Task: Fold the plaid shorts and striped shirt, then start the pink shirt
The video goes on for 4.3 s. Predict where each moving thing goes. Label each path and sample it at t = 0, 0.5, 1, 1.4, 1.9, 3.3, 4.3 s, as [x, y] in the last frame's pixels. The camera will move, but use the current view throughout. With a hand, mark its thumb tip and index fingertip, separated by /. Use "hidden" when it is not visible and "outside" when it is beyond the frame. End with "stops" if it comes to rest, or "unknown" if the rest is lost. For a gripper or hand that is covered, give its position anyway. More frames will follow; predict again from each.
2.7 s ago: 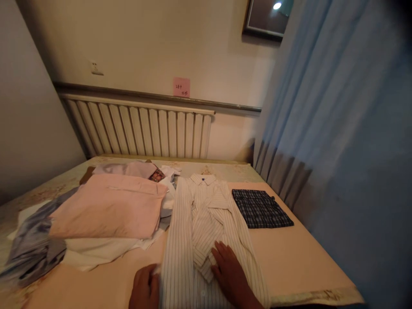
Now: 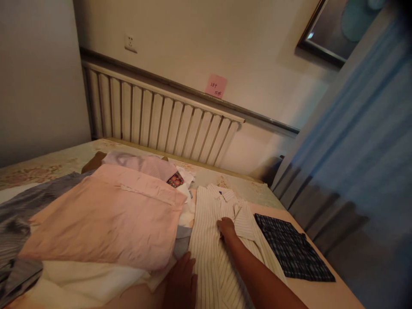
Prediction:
white striped shirt: [229, 251] [227, 255] [227, 258] [228, 270] [235, 282] [237, 278] [232, 268]
left hand: [190, 274]/[194, 261] [188, 266]/[191, 263] [189, 278]/[192, 276] [190, 278]/[192, 282] [192, 279]/[194, 284] [190, 293]/[195, 272] [190, 273]/[192, 266]
right hand: [214, 217]/[217, 219] [215, 224]/[218, 229] [209, 242]/[211, 243] [212, 269]/[212, 266] outside outside/[217, 301] [261, 245]/[259, 245]

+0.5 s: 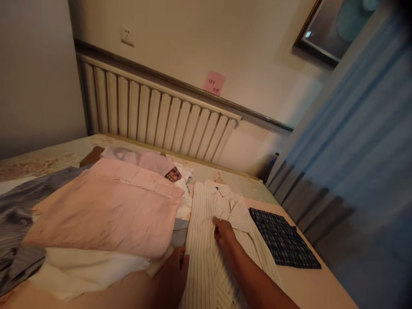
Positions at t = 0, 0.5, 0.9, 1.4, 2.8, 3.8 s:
white striped shirt: [222, 245] [221, 247] [222, 257] [229, 267] [230, 264] [226, 256]
left hand: [184, 255]/[188, 252] [186, 265]/[188, 264] [187, 265]/[188, 269] [188, 266]/[190, 270] [186, 279]/[192, 260] [186, 260]/[189, 255]
right hand: [211, 216]/[213, 222] [205, 233]/[207, 234] [207, 256]/[208, 254] outside [218, 308]/[211, 284] [254, 236]/[252, 236]

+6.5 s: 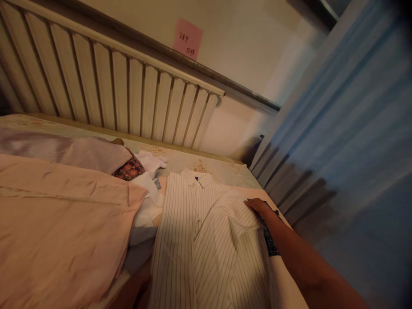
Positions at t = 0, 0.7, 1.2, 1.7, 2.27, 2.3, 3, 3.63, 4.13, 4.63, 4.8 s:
white striped shirt: [207, 249] [210, 256] [210, 270] [207, 270] [208, 284] [209, 286] [210, 283] [209, 289] stops
right hand: [245, 201]/[248, 201] [255, 219]/[259, 223] [248, 231]/[244, 230] [216, 265]/[211, 263] outside outside outside/[193, 307] outside outside outside outside/[177, 308]

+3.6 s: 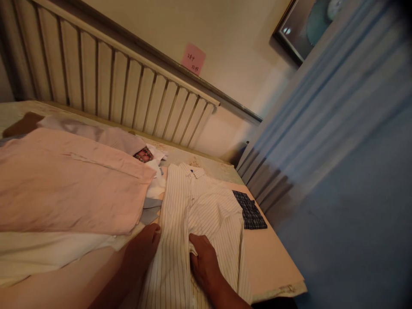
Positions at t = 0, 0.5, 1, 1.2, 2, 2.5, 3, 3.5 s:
right hand: [192, 251]/[186, 246] [190, 261]/[178, 243] [185, 266]/[170, 254] [189, 257]/[179, 240] [191, 221]/[187, 223] [185, 217]/[183, 217] [199, 221]/[195, 212] [239, 262]/[236, 264]

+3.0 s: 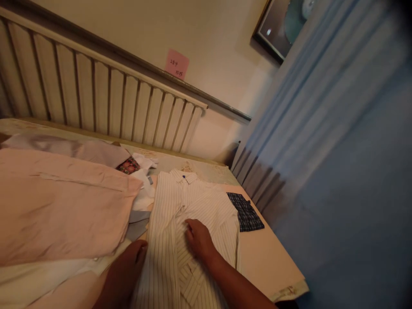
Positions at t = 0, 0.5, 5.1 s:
white striped shirt: [191, 240] [182, 243] [167, 244]
left hand: [144, 247]/[147, 247] [141, 248]/[143, 247] [193, 292]/[192, 305]
right hand: [191, 231]/[186, 222] [235, 271]/[232, 273] [210, 272]/[212, 250]

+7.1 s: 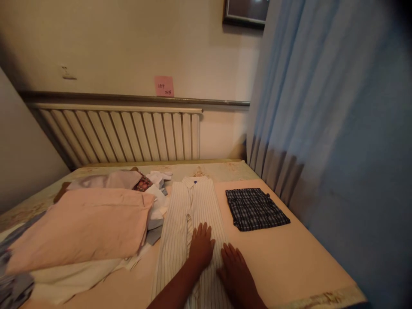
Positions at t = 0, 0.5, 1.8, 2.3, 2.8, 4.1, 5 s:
white striped shirt: [192, 236] [192, 236] [192, 236] [192, 236] [192, 236] [192, 236] [197, 248]
left hand: [212, 240]/[211, 228] [213, 268]/[213, 251] [190, 285]/[189, 262] [189, 288]/[189, 265] [189, 298]/[190, 273] outside outside
right hand: [222, 270]/[221, 251] [221, 270]/[221, 253] [221, 271]/[221, 254] [222, 271]/[222, 254] [222, 271]/[221, 255] [224, 274]/[223, 258] outside/[236, 301]

